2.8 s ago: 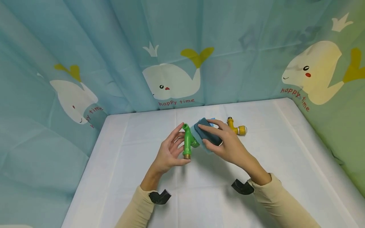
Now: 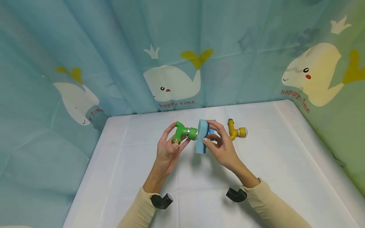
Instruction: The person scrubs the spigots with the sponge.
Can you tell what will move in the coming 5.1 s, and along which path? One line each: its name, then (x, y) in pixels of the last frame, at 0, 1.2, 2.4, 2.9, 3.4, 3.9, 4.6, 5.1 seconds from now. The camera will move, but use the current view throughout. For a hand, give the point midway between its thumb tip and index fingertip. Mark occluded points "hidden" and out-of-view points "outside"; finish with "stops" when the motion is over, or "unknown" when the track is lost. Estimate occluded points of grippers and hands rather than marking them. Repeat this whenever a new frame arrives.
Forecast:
green spigot: (182, 132) (186, 138) (185, 140) (188, 146) (188, 147) (187, 146) (190, 151) (190, 151)
blue scouring sponge: (203, 136) (207, 145) (211, 145) (207, 142) (210, 141) (207, 140) (208, 144) (206, 144)
left hand: (178, 132) (184, 140) (179, 137) (186, 141) (187, 143) (185, 142) (191, 147) (191, 147)
right hand: (206, 130) (204, 139) (211, 138) (206, 139) (206, 141) (206, 139) (205, 146) (204, 147)

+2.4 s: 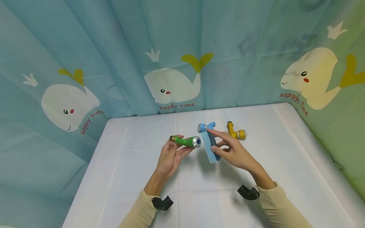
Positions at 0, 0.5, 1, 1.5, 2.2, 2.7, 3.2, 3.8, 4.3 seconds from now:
green spigot: (185, 142) (187, 147) (188, 149) (187, 147) (190, 153) (190, 152) (186, 146) (188, 149) (184, 149)
blue scouring sponge: (210, 146) (206, 144) (209, 143) (206, 141) (207, 146) (206, 146) (206, 137) (208, 147) (216, 150)
left hand: (178, 139) (185, 143) (186, 144) (184, 143) (191, 149) (191, 149) (184, 141) (187, 144) (183, 143)
right hand: (210, 140) (206, 141) (206, 143) (205, 141) (204, 148) (203, 149) (201, 143) (208, 141) (216, 144)

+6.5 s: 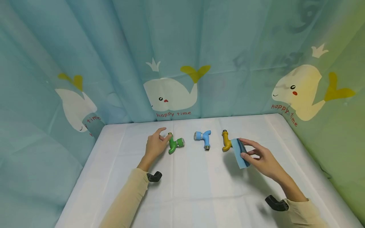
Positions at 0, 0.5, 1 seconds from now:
blue scouring sponge: (240, 153) (257, 143) hidden
left hand: (168, 132) (161, 133) unknown
right hand: (242, 147) (260, 136) unknown

